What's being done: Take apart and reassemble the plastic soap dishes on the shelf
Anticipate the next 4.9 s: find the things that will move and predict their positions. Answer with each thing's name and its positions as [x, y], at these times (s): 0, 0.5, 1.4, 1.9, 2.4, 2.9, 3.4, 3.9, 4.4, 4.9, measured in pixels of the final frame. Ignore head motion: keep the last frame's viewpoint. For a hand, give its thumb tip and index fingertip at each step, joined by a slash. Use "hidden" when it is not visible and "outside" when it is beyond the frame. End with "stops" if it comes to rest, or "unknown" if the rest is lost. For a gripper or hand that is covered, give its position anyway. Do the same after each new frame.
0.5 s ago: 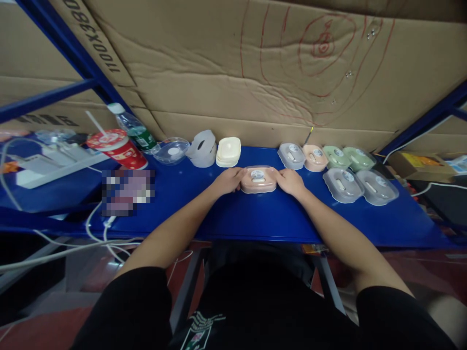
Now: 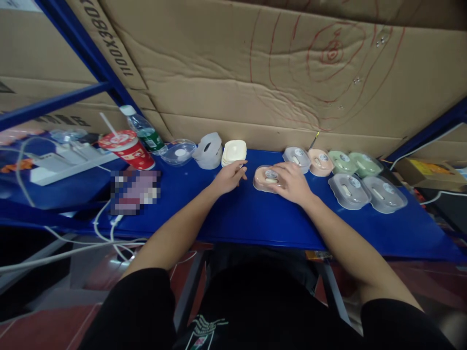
pink soap dish: [267, 180] [281, 180] [324, 190] stops
clear plastic lid: [269, 176] [282, 176] [325, 187] stops
cream soap dish base: [234, 152] [234, 152] [243, 164] [255, 182] [262, 186] [255, 187] [256, 187] [256, 193] hidden hidden
gray slotted soap dish: [209, 150] [209, 150] [209, 150] [209, 150] [209, 150] [209, 150] [210, 147] [257, 175] [258, 184] [258, 186]
left hand: [246, 168]/[247, 163] [197, 145]/[196, 142] [243, 172]/[237, 159] [240, 170]/[243, 162] [251, 181]/[258, 172] [257, 183]/[257, 172] [212, 160]/[206, 154] [245, 165]/[238, 172] [248, 174]/[247, 172] [248, 172]/[246, 164]
right hand: [268, 184]/[269, 171] [276, 187]/[279, 172] [280, 184]/[286, 169] [272, 186]/[270, 177] [268, 188]/[267, 169] [276, 184]/[267, 181] [269, 192]/[265, 186] [273, 181]/[274, 164] [272, 178]/[274, 182] [273, 177]/[271, 181]

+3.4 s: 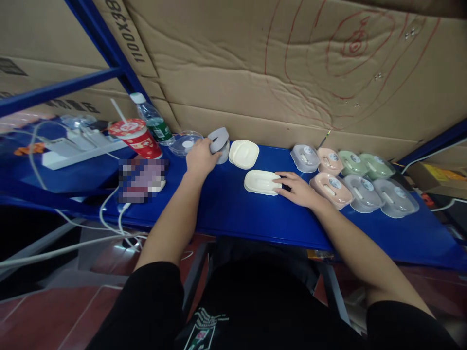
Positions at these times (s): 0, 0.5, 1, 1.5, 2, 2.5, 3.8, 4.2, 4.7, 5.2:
gray slotted soap dish: [217, 140] [265, 171] [264, 180] [265, 182] [265, 183] [265, 183] [269, 185] [268, 180] [284, 164] [281, 155]
clear plastic lid: [185, 143] [185, 143] [185, 143] [185, 143] [190, 142] [217, 123] [269, 180] [269, 176] [284, 161] [281, 152]
cream soap dish base: [244, 154] [244, 154] [244, 154] [249, 154] [264, 156] [264, 156] [264, 156] [255, 161] [233, 179] [258, 174]
left hand: [219, 153]/[213, 147] [253, 161]/[245, 167] [255, 169]/[253, 168] [255, 168]/[252, 160] [192, 154]/[188, 154] [214, 136]/[207, 130] [262, 172]/[261, 173] [253, 166]/[249, 170] [259, 183]/[256, 174] [250, 191]/[266, 185]
right hand: [275, 189]/[271, 182] [281, 179]/[282, 161] [278, 175]/[280, 180] [279, 174]/[277, 178] [278, 178]/[277, 176] [283, 173]/[284, 162] [288, 169]/[289, 176] [278, 187]/[267, 182] [282, 178]/[279, 172] [276, 186]/[272, 173]

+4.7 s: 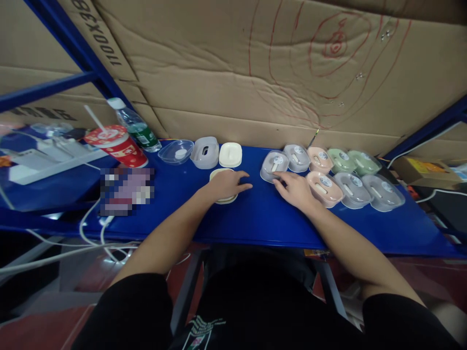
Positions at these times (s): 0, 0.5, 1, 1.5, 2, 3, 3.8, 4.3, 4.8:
gray slotted soap dish: [274, 166] [270, 158] stops
clear plastic lid: [275, 162] [271, 154] stops
cream soap dish base: [223, 185] [248, 178] [252, 183] [257, 184] [259, 186] [259, 196] [260, 201] [260, 201] hidden
gray slotted soap dish: [205, 152] [205, 152] [205, 152] [206, 149] [207, 150] [206, 150] [258, 169] [262, 190] [264, 201]
left hand: [251, 186]/[248, 177] [242, 194]/[259, 187] [242, 177]/[245, 171] [214, 161]/[211, 157] [214, 163]/[211, 159] [209, 154]/[203, 153] [233, 155]/[239, 154] [254, 174]/[257, 171] [257, 186]/[261, 184]
right hand: [274, 180]/[271, 173] [269, 188]/[264, 175] [269, 193]/[267, 191] [272, 187]/[272, 187] [273, 188]/[271, 183] [267, 192]/[266, 186] [268, 189]/[279, 158] [271, 185]/[271, 177] [274, 186]/[275, 192]

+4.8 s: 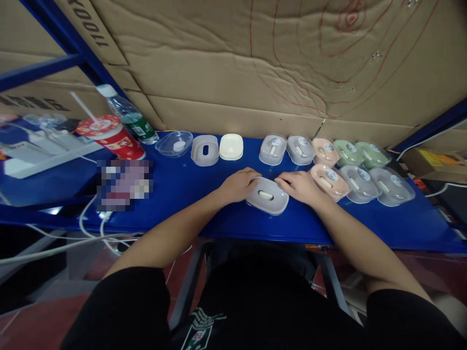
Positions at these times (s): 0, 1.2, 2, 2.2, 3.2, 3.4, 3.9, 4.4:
gray slotted soap dish: [266, 195] [264, 186] [262, 188] [262, 189] [262, 188] [262, 188] [259, 187] [264, 184]
clear plastic lid: [174, 143] [174, 143] [177, 141] [179, 142] [266, 164] [263, 177] [259, 183] [264, 179]
left hand: [259, 180]/[263, 178] [264, 183]/[262, 171] [185, 149]/[179, 144] [182, 155]/[180, 151] [252, 164]/[254, 154] [256, 164]/[261, 159] [253, 171]/[255, 174] [259, 172]/[259, 165]
right hand: [277, 180]/[277, 186] [274, 176]/[274, 181] [273, 180]/[273, 182] [273, 180]/[273, 182] [271, 183]/[282, 146] [268, 191]/[270, 156] [259, 203]/[263, 167] [266, 194]/[270, 161]

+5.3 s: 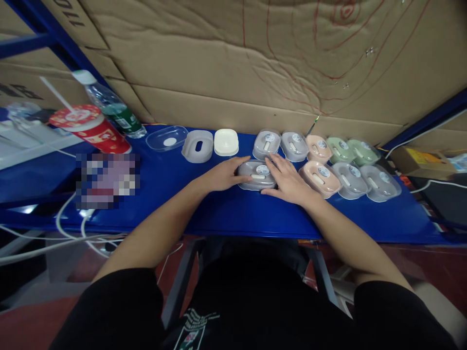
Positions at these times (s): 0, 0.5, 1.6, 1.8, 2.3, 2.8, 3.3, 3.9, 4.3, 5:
gray slotted soap dish: [257, 176] [265, 180] [297, 176] stops
clear plastic lid: [258, 172] [265, 174] [299, 173] stops
cream soap dish base: [226, 142] [226, 142] [237, 176] [236, 174] [243, 181] [236, 196] hidden hidden hidden hidden
gray slotted soap dish: [198, 146] [198, 146] [198, 146] [200, 140] [232, 147] [243, 181] [241, 179] [234, 177] stops
clear plastic lid: [166, 138] [166, 138] [166, 138] [166, 138] [166, 138] [166, 138] [166, 138] [176, 139] [234, 147] [230, 174]
left hand: [252, 178]/[252, 158] [255, 174]/[258, 166] [242, 163]/[239, 165] [220, 157]/[215, 152] [228, 150]/[218, 147] [240, 168]/[239, 168] [235, 175]/[240, 167] [185, 149]/[181, 147] [229, 154]/[228, 138] [235, 158]/[236, 159]
right hand: [260, 193]/[262, 157] [255, 204]/[252, 193] [252, 201]/[243, 180] [251, 203]/[242, 186] [254, 191]/[246, 185] [250, 194]/[246, 173] [252, 192]/[246, 172] [254, 197]/[245, 181] [254, 187]/[253, 158] [246, 192]/[242, 164]

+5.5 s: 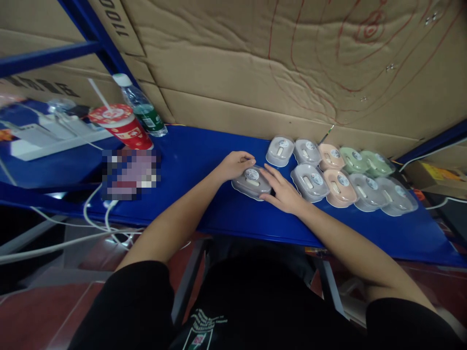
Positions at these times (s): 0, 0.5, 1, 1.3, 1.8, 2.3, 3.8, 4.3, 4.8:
gray slotted soap dish: [252, 183] [240, 169] [257, 153] [260, 151] [258, 152] [253, 151] [250, 145] [250, 145] [235, 126]
clear plastic lid: [252, 178] [240, 165] [260, 148] [263, 147] [261, 148] [254, 143] [201, 134] [182, 135] [182, 135]
left hand: [254, 161]/[255, 161] [234, 150]/[238, 151] [246, 142]/[246, 144] [259, 169]/[253, 147] [257, 163]/[255, 145] [249, 151]/[246, 139] [225, 148]/[218, 142] [231, 143]/[226, 133] [231, 136]/[227, 135]
right hand: [258, 198]/[257, 168] [266, 186]/[268, 160] [263, 189]/[263, 167] [263, 190]/[263, 167] [264, 190]/[262, 167] [264, 191]/[262, 168] [265, 193]/[260, 179] stops

